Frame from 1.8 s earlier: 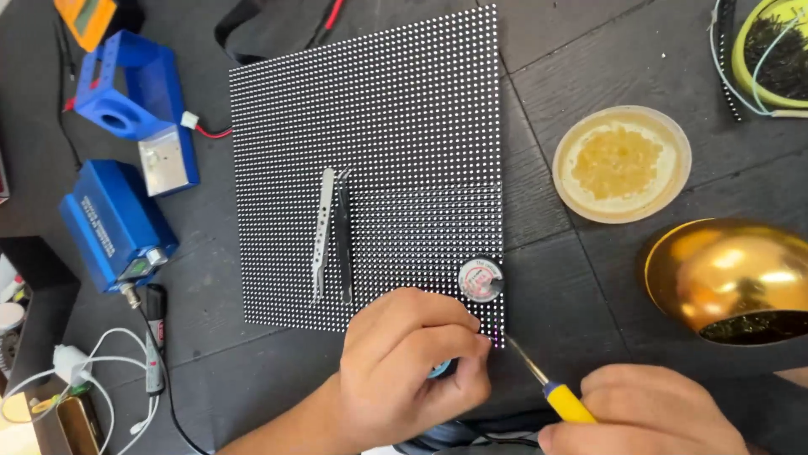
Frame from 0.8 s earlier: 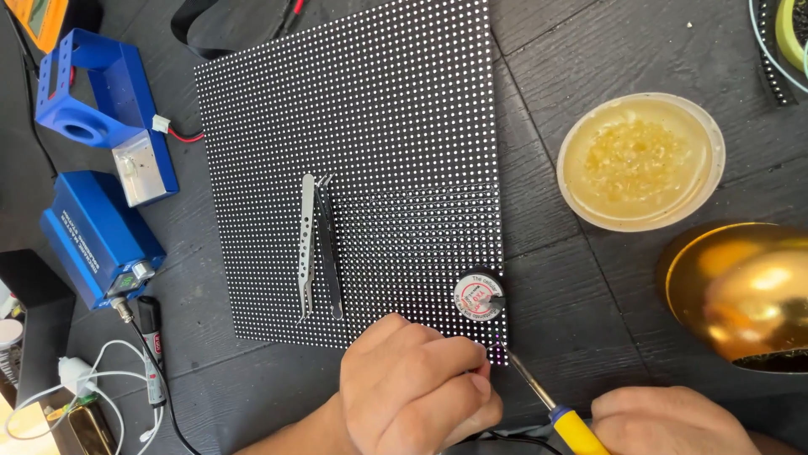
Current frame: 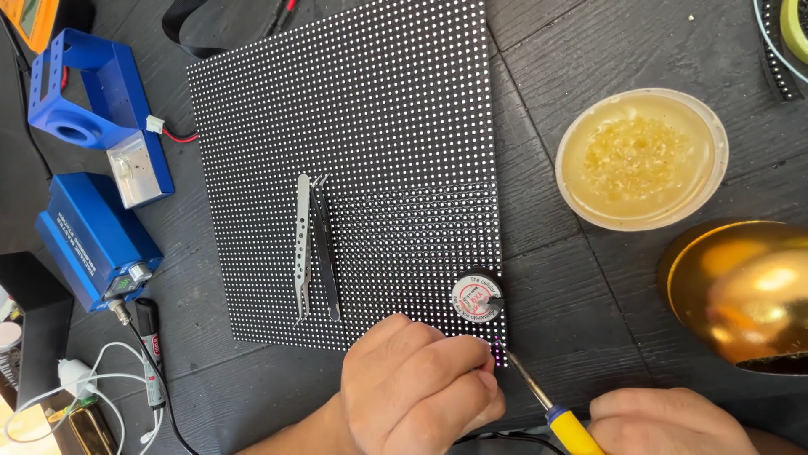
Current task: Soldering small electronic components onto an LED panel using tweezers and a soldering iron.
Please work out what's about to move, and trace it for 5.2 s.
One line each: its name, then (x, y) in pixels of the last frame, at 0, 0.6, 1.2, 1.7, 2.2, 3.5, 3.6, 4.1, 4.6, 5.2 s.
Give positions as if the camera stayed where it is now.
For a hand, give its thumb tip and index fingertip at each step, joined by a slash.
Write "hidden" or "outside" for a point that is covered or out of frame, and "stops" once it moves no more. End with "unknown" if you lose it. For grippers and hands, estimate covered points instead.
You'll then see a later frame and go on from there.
left hand: (499, 366)/(482, 377) (501, 368)/(484, 379) (499, 371)/(481, 378) (504, 373)/(483, 377) (500, 371)/(489, 378) (464, 357)/(481, 350) (463, 356)/(480, 350) (448, 350)/(475, 346) stops

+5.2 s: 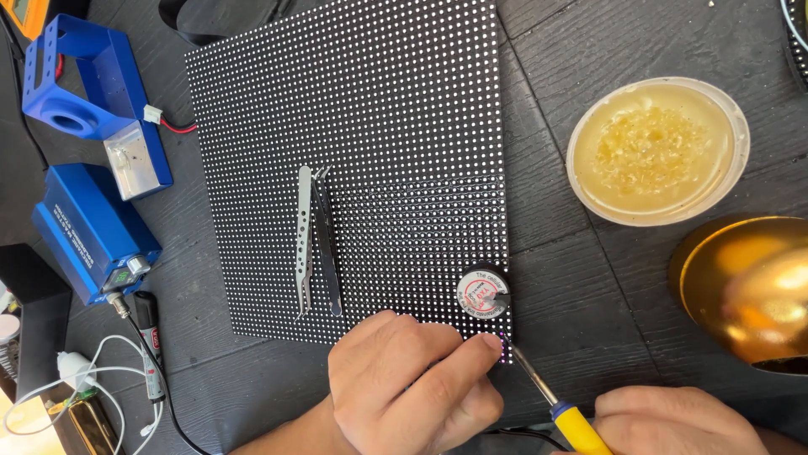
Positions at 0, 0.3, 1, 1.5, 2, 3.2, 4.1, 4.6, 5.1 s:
soldering iron with yellow and blue handle: (578, 430) (578, 430) (580, 432) (580, 432) (582, 433) hidden hidden hidden outside
silver perforated tweezers: (303, 240) (303, 240) (303, 240) (303, 240) (303, 240) (303, 240) (303, 240) (289, 264) (276, 285)
left hand: (463, 347)/(490, 342) (463, 346)/(491, 341) (464, 348)/(492, 344) (464, 347)/(492, 343) (465, 350)/(493, 345) (229, 236)/(180, 217) unknown
right hand: (624, 428)/(588, 424) (624, 443)/(580, 439) outside/(576, 450) (625, 454)/(584, 442) (626, 447)/(585, 441) unknown

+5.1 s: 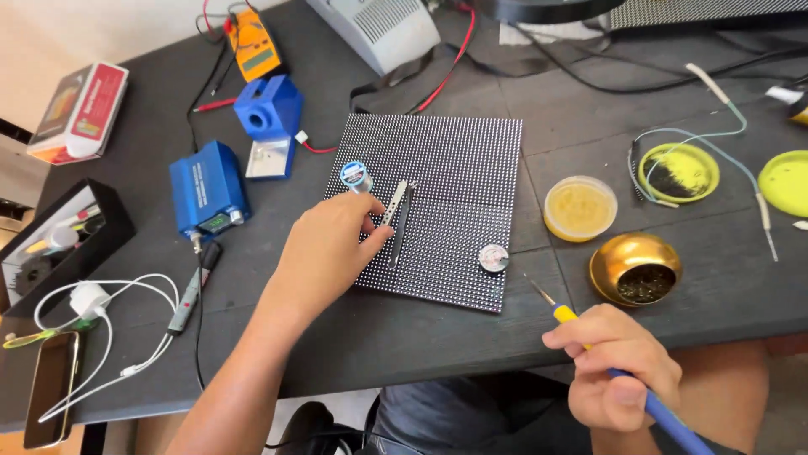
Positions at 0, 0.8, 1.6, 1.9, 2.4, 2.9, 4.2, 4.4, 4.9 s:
soldering iron with yellow and blue handle: (576, 329) (552, 321) (544, 387) (541, 369) (539, 387) (539, 397) (541, 423) (543, 435) (543, 438)
silver perforated tweezers: (390, 214) (428, 256) (450, 273) stops
left hand: (385, 233)/(379, 219) (458, 242)/(465, 239) (480, 256)/(477, 246) (479, 256)/(479, 247) (482, 252)/(480, 249) stops
right hand: (634, 382)/(585, 363) (545, 340)/(545, 346) (554, 388)/(552, 417) (548, 369)/(554, 399) (561, 388)/(557, 411) (564, 396)/(556, 421) (584, 438)/(564, 413) (586, 442)/(559, 431) (577, 435)/(554, 443)

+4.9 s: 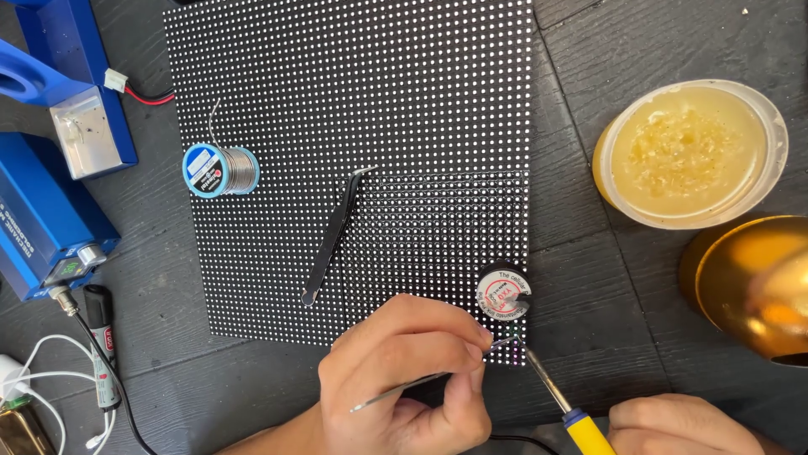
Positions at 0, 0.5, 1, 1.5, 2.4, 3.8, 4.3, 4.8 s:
right hand: (634, 431)/(603, 442) (630, 426)/(606, 453) (625, 424)/(608, 450) (647, 446)/(615, 431) (649, 446)/(613, 425) (649, 440)/(613, 427) (634, 425)/(610, 444) (641, 449)/(610, 433)

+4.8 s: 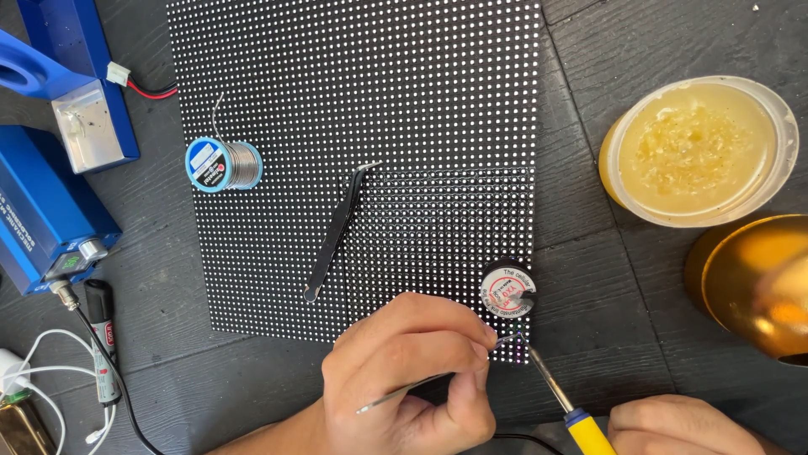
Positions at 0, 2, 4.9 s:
right hand: (645, 447)/(613, 430) (642, 429)/(610, 439) unknown

